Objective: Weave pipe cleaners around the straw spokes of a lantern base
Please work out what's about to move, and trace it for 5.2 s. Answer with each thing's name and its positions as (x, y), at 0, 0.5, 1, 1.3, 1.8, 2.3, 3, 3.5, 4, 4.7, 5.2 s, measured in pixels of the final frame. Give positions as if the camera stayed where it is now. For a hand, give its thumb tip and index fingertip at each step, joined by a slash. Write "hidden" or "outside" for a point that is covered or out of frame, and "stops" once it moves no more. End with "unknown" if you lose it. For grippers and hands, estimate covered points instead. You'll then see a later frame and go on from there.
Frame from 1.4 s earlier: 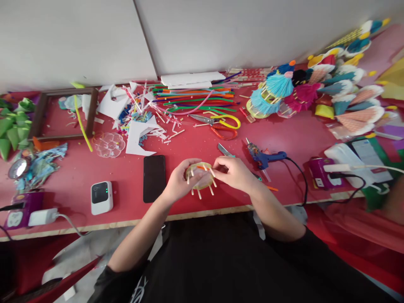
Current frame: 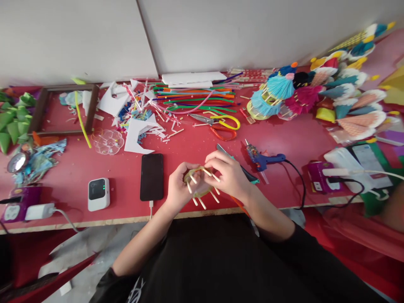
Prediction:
round lantern base with straw spokes: (199, 183) (192, 172) (174, 145) (187, 143) (194, 145) (198, 156) (204, 156) (199, 148) (206, 156) stops
orange pipe cleaner: (237, 203) (230, 186) stops
blue hot glue gun: (263, 159) (263, 159) (263, 159) (263, 159) (288, 132) (245, 164) (240, 164) (240, 173) (229, 171) (231, 169) (231, 167)
left hand: (199, 173)/(197, 170) (191, 164)/(188, 160) (173, 150)/(169, 142) (181, 149)/(184, 135) (175, 134)/(191, 134) (187, 145)/(194, 134) (192, 149)/(206, 144) (188, 144)/(199, 136) (198, 151)/(207, 139) (198, 152)/(209, 152) (200, 152)/(212, 144)
right hand: (207, 171)/(207, 174) (203, 168)/(204, 162) (224, 160)/(223, 158) (271, 163)/(262, 147) (269, 137)/(269, 136) (236, 159)/(237, 158) (233, 162)/(232, 160) (235, 168)/(231, 162) (230, 168)/(227, 164) (232, 166)/(229, 166) (232, 165)/(232, 167)

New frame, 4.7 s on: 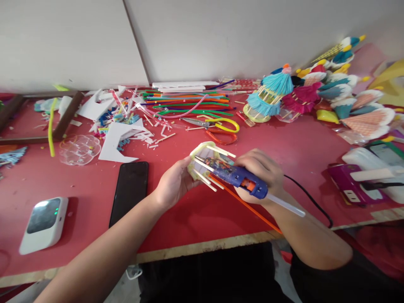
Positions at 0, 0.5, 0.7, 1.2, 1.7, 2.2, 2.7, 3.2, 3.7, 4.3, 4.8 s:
round lantern base with straw spokes: (204, 161) (203, 163) (203, 163) (203, 164) (203, 164) (203, 164) (182, 152) (187, 153) (190, 155) (196, 162) (193, 157)
orange pipe cleaner: (240, 199) (240, 199) (240, 199) (240, 199) (240, 199) (240, 199) (240, 199) (240, 199) (242, 140) (237, 128) (235, 152)
blue hot glue gun: (237, 176) (238, 173) (238, 171) (238, 170) (238, 168) (241, 166) (252, 146) (264, 167) stops
left hand: (192, 156)/(206, 156) (193, 155)/(209, 147) (193, 155)/(208, 147) (193, 155)/(208, 150) (192, 155)/(205, 150) (194, 156)/(204, 150) (170, 148)/(183, 139) (172, 146)/(185, 137) (173, 154)/(184, 131) (178, 159)/(193, 137) (183, 160)/(187, 131)
right hand: (237, 174)/(234, 171) (237, 172)/(238, 173) (239, 170)/(241, 173) (239, 171)/(244, 173) (241, 169)/(247, 174) (243, 168)/(248, 173) (255, 156)/(249, 142) (245, 161)/(236, 157) (248, 147)/(240, 147) (224, 112)/(224, 117) (220, 140)/(220, 140)

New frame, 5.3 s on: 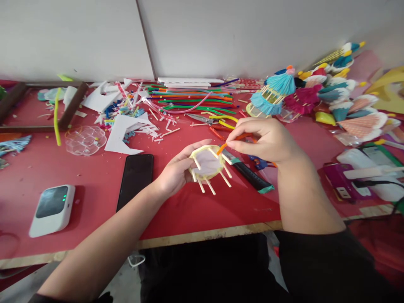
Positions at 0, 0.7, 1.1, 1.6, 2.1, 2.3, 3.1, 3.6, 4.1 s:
round lantern base with straw spokes: (207, 163) (206, 161) (204, 158) (203, 154) (205, 156) (206, 158) stops
orange pipe cleaner: (247, 136) (235, 151) (233, 150) (202, 150) (214, 151) (215, 151) (208, 151) (210, 154) (237, 144)
left hand: (200, 163)/(209, 143) (203, 166)/(210, 142) (197, 163)/(205, 140) (197, 160)/(202, 137) (203, 159)/(207, 146) (204, 157)/(207, 146) (202, 157)/(205, 155) (200, 157)/(201, 151) (197, 157)/(199, 150)
right hand: (228, 145)/(229, 148) (221, 150)/(220, 157) (220, 147)/(218, 152) (215, 146)/(210, 149) (213, 146)/(206, 150) (213, 147)/(207, 151) (210, 149)/(203, 153) (208, 149)/(203, 154) (228, 143)/(219, 143)

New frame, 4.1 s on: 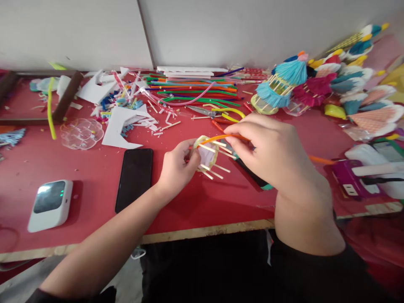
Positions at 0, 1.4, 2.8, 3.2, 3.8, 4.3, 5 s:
round lantern base with straw spokes: (206, 155) (200, 144) (203, 143) (207, 141) (204, 145) (206, 147) (207, 150)
orange pipe cleaner: (243, 138) (199, 137) (201, 134) (205, 132) (203, 137) (203, 140) (204, 141)
left hand: (197, 152)/(200, 144) (193, 147)/(191, 139) (197, 151)/(196, 135) (196, 151)/(200, 133) (195, 153)/(197, 135) (196, 156)/(201, 138) (195, 158)/(202, 138)
right hand: (231, 137)/(222, 137) (208, 143)/(202, 143) (212, 140)/(204, 139) (216, 136)/(209, 135) (214, 141)/(203, 136) (209, 141)/(209, 142) (212, 142)/(204, 136)

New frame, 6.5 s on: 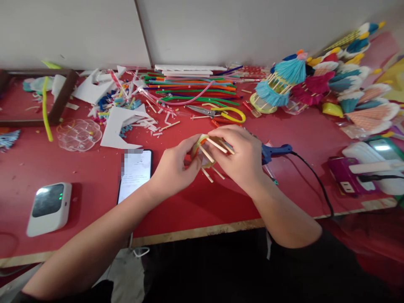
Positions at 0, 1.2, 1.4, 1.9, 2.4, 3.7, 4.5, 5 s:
round lantern base with straw spokes: (205, 152) (203, 152) (204, 153) (202, 153) (203, 158) (197, 133) (201, 141) (203, 137)
orange pipe cleaner: (204, 142) (201, 143) (201, 144) (199, 145) hidden (217, 155) (235, 170) (235, 162)
blue hot glue gun: (268, 152) (268, 152) (268, 152) (268, 152) (268, 152) (268, 152) (268, 152) (330, 118)
left hand: (199, 159)/(206, 139) (189, 135)/(192, 134) (190, 136)/(190, 138) (182, 127)/(181, 137) (197, 154)/(199, 148) (184, 135)/(180, 129) (185, 141)/(180, 136) (188, 137)/(181, 131)
right hand: (211, 141)/(207, 138) (209, 140)/(206, 138) (208, 142)/(205, 139) (206, 143)/(204, 140) (203, 148)/(199, 146) (214, 152)/(210, 159) (276, 145)/(270, 137) (291, 136)/(300, 125)

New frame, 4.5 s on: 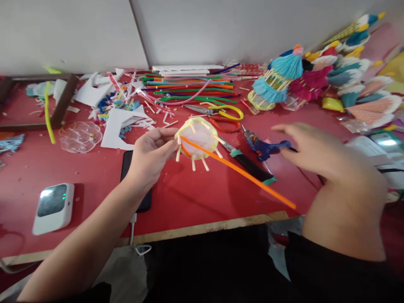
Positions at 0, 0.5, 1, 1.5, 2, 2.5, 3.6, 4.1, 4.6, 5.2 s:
round lantern base with straw spokes: (198, 139) (200, 135) (191, 134) (189, 141) (192, 136) (196, 131) (195, 134) (189, 134) stops
orange pipe cleaner: (232, 167) (232, 159) (223, 160) (220, 164) (184, 139) (182, 143) (192, 140) (199, 143) (216, 146) (190, 142)
blue hot glue gun: (264, 147) (325, 112) (297, 132) (257, 160) (220, 159) (221, 158) (227, 153) (224, 150) (243, 151) (270, 153)
left hand: (182, 140)/(177, 134) (184, 135)/(178, 130) (176, 135)/(171, 126) (178, 143)/(176, 134) (179, 142)/(174, 132) (179, 141)/(175, 132) (182, 143)/(176, 136) (180, 141)/(170, 135) (178, 139)/(169, 132) (175, 143)/(170, 135)
right hand: (274, 142)/(268, 134) (290, 132)/(298, 120) unknown

